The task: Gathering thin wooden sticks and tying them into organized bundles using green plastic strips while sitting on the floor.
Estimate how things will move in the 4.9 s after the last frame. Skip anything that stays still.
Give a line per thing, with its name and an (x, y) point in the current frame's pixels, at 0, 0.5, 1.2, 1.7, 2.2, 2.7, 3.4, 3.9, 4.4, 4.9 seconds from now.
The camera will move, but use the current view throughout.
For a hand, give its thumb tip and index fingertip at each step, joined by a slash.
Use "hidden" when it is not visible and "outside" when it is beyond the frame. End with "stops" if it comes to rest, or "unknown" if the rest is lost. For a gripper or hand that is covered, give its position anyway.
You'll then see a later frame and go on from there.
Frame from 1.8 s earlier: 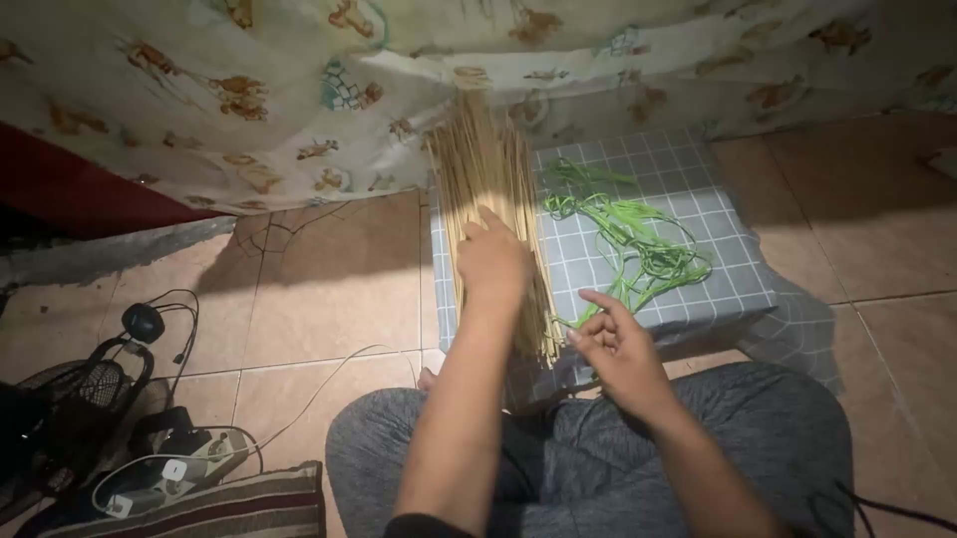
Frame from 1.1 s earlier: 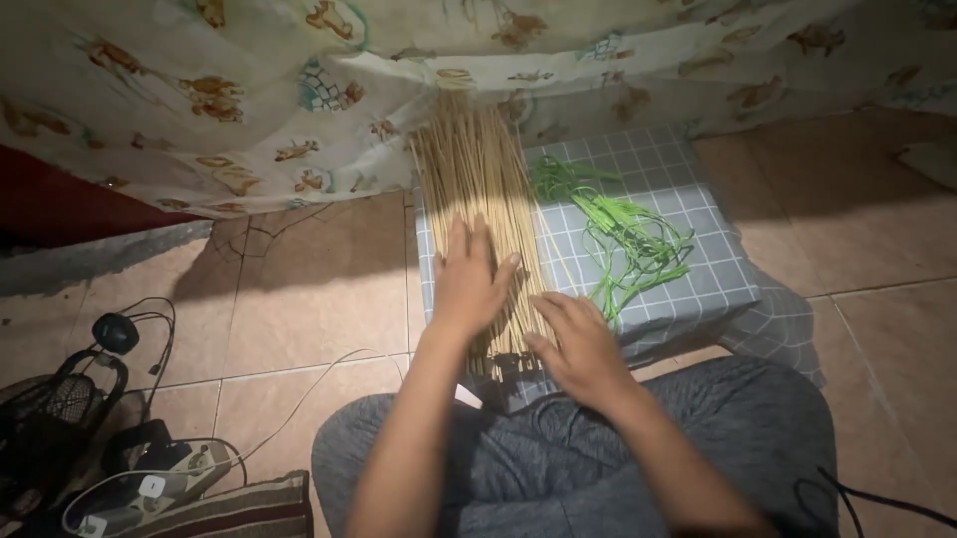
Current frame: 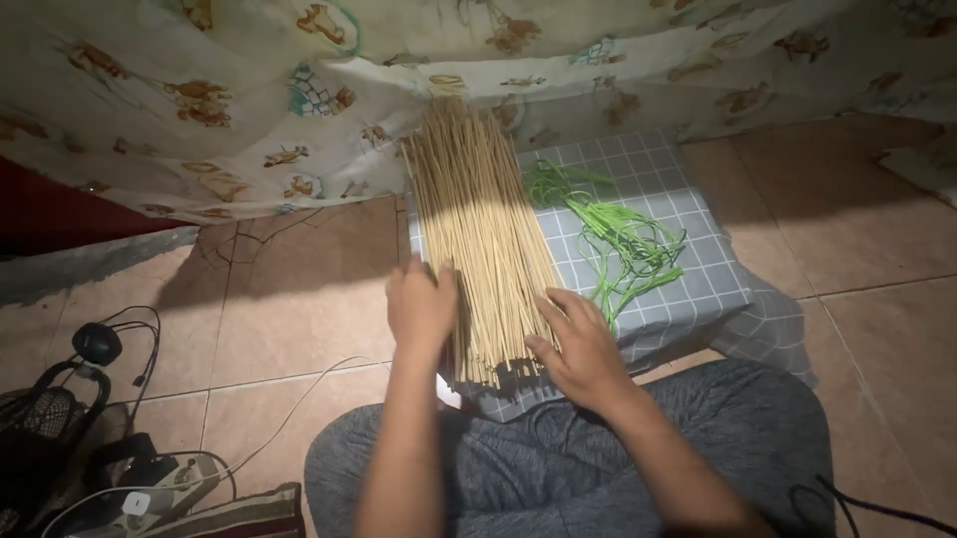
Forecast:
bundle of thin wooden sticks: hidden hidden hidden hidden hidden hidden (442, 250) (440, 250) (427, 246) (408, 193)
left hand: (446, 264)/(420, 263) (472, 274)/(442, 266) (473, 276)/(435, 255) (474, 276)/(436, 246) (478, 272)/(429, 238) (473, 268)/(418, 238) (474, 270)/(417, 246) (469, 274)/(421, 247) (455, 267)/(423, 255) (456, 265)/(432, 244)
right hand: (525, 338)/(536, 302) (523, 341)/(535, 300) (520, 340)/(531, 298) (516, 340)/(526, 298) (487, 372)/(489, 319) (493, 365)/(494, 315) (478, 387)/(475, 317) (480, 382)/(482, 322) (480, 379)/(488, 319) (476, 375)/(485, 315)

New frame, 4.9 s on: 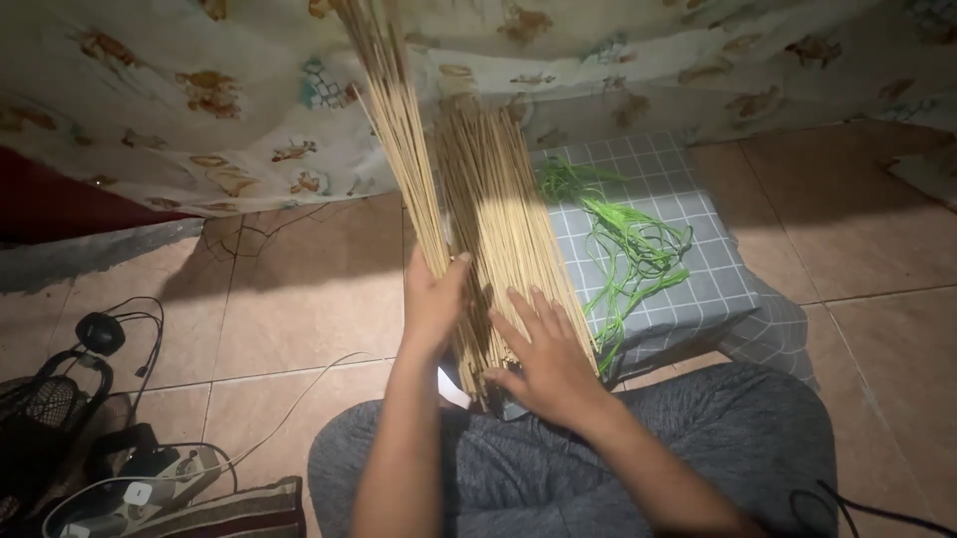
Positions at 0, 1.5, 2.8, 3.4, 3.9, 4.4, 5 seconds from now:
bundle of thin wooden sticks: (416, 187) (368, 148) (476, 204) (444, 199) (439, 197) (456, 183) (356, 158)
left hand: (463, 261)/(438, 239) (449, 241)/(452, 259) (493, 303)/(478, 309) (459, 291)/(464, 297) (465, 293)/(466, 290) (486, 289)/(484, 300) (435, 249)/(438, 270)
right hand: (481, 373)/(490, 312) (527, 343)/(532, 302) (501, 367)/(497, 337) (504, 367)/(502, 329) (505, 365)/(504, 327) (484, 366)/(494, 314) (487, 410)/(489, 349)

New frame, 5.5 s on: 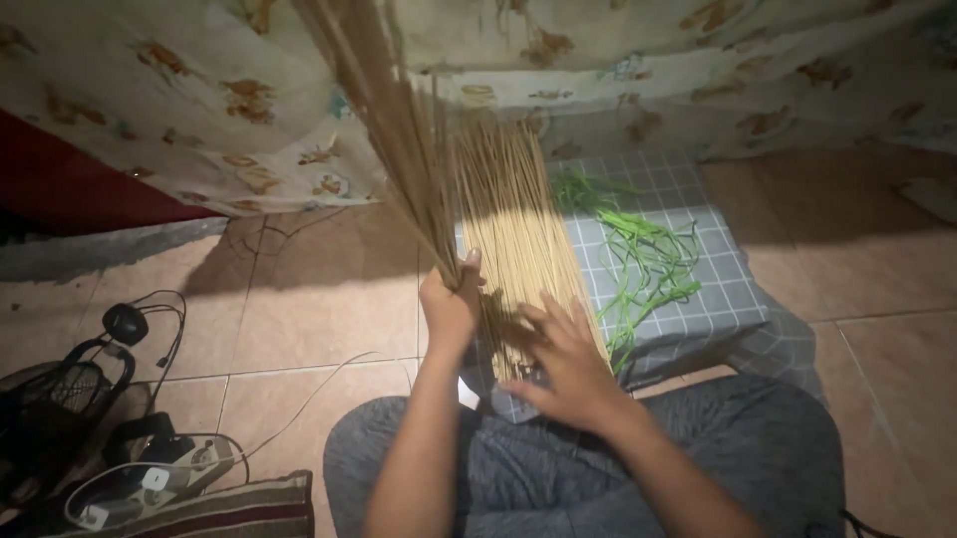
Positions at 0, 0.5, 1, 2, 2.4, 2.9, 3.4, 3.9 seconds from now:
bundle of thin wooden sticks: (407, 164) (433, 190) (469, 186) (515, 181) (505, 182) (462, 186) (422, 198) (275, 229)
pile of loose wooden sticks: (520, 251) (546, 251) stops
left hand: (469, 252)/(475, 276) (460, 288)/(445, 296) (482, 289)/(466, 300) (504, 283)/(489, 279) (500, 278)/(489, 277) (527, 279)/(538, 298) (538, 284)/(544, 276) (439, 251)/(435, 246)
right hand: (496, 387)/(504, 331) (522, 362)/(530, 319) (562, 314)/(583, 296) (607, 301)/(611, 286) (629, 305)/(628, 285) (615, 310)/(615, 280) (552, 318)/(538, 286) (598, 292)/(642, 247)

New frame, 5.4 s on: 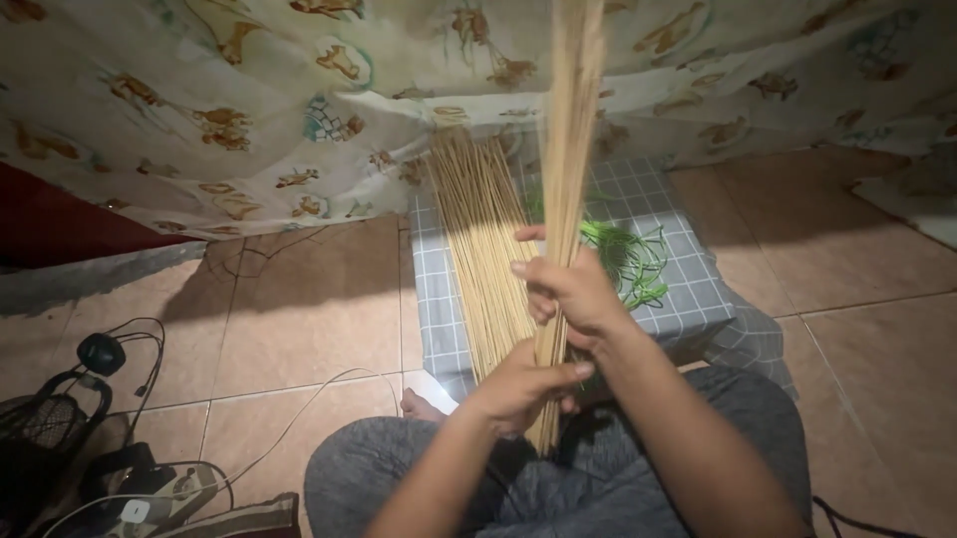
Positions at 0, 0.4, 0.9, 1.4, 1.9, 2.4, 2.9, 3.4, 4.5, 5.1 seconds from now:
bundle of thin wooden sticks: (564, 217) (469, 215) (485, 216) (505, 208) (438, 200) (438, 198) (340, 226) (392, 228) (386, 341) (429, 401)
green plastic strip: hidden hidden (641, 280) (586, 268) (565, 264) (522, 310) (522, 291) (522, 347) (539, 330) (556, 304)
left hand: (589, 368)/(589, 353) (526, 315)/(539, 324) (541, 317)/(552, 324) (568, 295)/(572, 313) (497, 290)/(501, 308) (497, 296)/(491, 325) (461, 289)/(477, 300) (510, 302)/(554, 303) (533, 393)/(525, 367) (564, 418)/(542, 316)
right hand: (517, 264)/(520, 234) (654, 241)/(675, 204) (649, 296)/(649, 265) (603, 274)/(590, 262) (638, 231)/(630, 226) (548, 320)/(531, 298) (505, 369)/(509, 325) (508, 392)/(511, 367) (559, 389)/(570, 374) (576, 324)/(585, 309)

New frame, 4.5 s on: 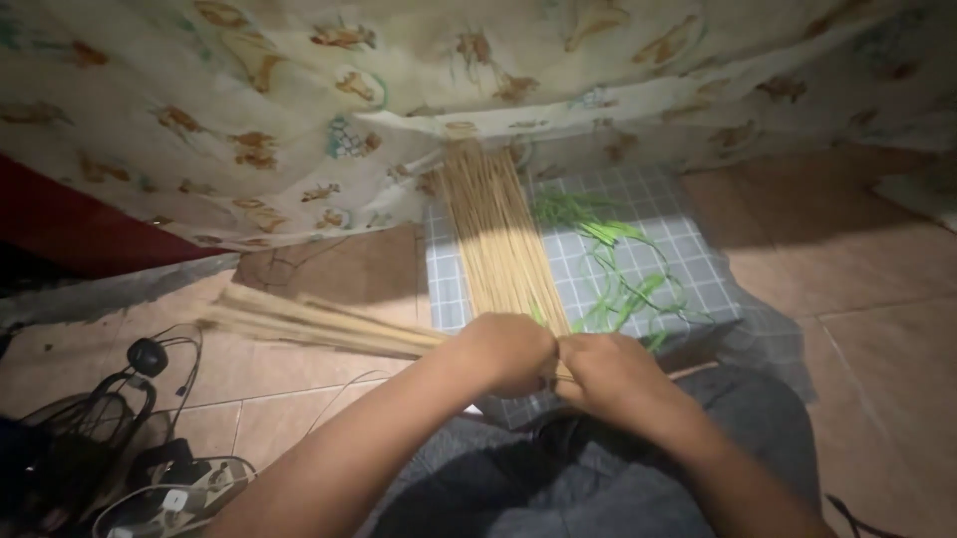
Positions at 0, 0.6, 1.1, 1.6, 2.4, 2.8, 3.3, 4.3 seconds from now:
bundle of thin wooden sticks: (396, 338) (435, 392) (448, 397) (370, 381) (364, 379) (418, 400) (407, 400) (395, 427)
green plastic strip: (541, 326) (555, 300) (509, 337) (538, 358) (553, 337) (581, 408) (561, 427) (556, 447)
left hand: (535, 386)/(528, 362) (557, 403)/(539, 310) (556, 405)/(560, 314) (493, 347)/(488, 347) (504, 305)/(498, 316) (526, 373)/(532, 380) (527, 398)/(512, 394) (525, 412)/(515, 410)
right hand: (560, 382)/(571, 368) (574, 318)/(582, 304) (558, 358)/(576, 304) (586, 403)/(576, 399) (586, 435)/(594, 437) (587, 292)/(564, 285) (577, 359)/(565, 355) (567, 281)/(549, 269)

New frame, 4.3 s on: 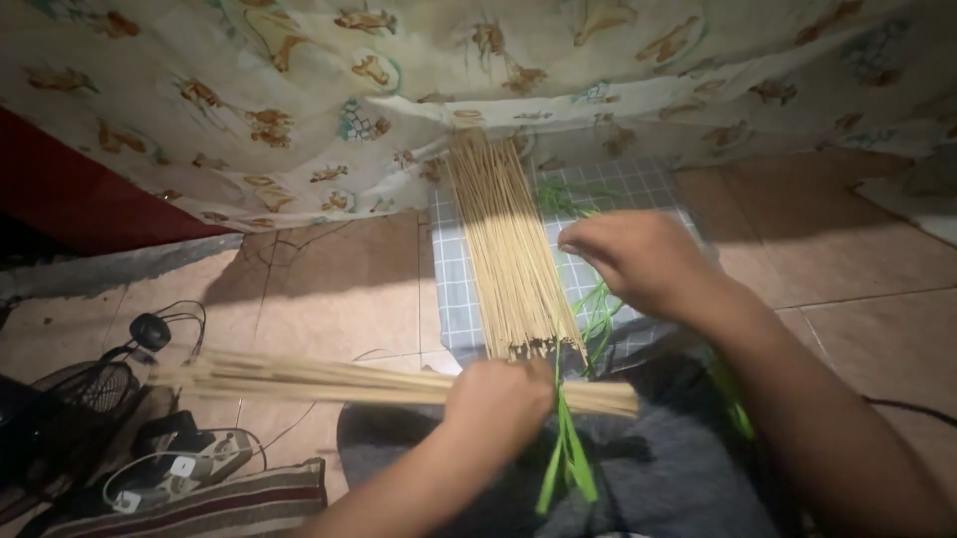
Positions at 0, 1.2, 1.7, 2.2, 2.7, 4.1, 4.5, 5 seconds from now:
bundle of thin wooden sticks: (407, 386) (411, 383) (382, 370) (380, 400) (392, 391) (487, 465) (512, 426) (526, 385)
green plastic strip: (562, 407) (516, 372) (525, 355) (498, 327) (550, 373) (552, 424) (530, 341) (543, 291)
left hand: (531, 378)/(522, 376) (505, 364)/(494, 358) (498, 335)/(491, 338) (486, 344)/(482, 340) (516, 356)/(511, 354) (558, 433)/(552, 476) (519, 326)/(552, 333) (534, 287)/(541, 290)
right hand: (581, 253)/(564, 242) (562, 380)/(537, 383) (579, 361)/(579, 362) (533, 415)/(534, 412) (572, 350)/(561, 301) (578, 411)/(566, 413) (572, 374)/(571, 373) (560, 298)/(554, 294)

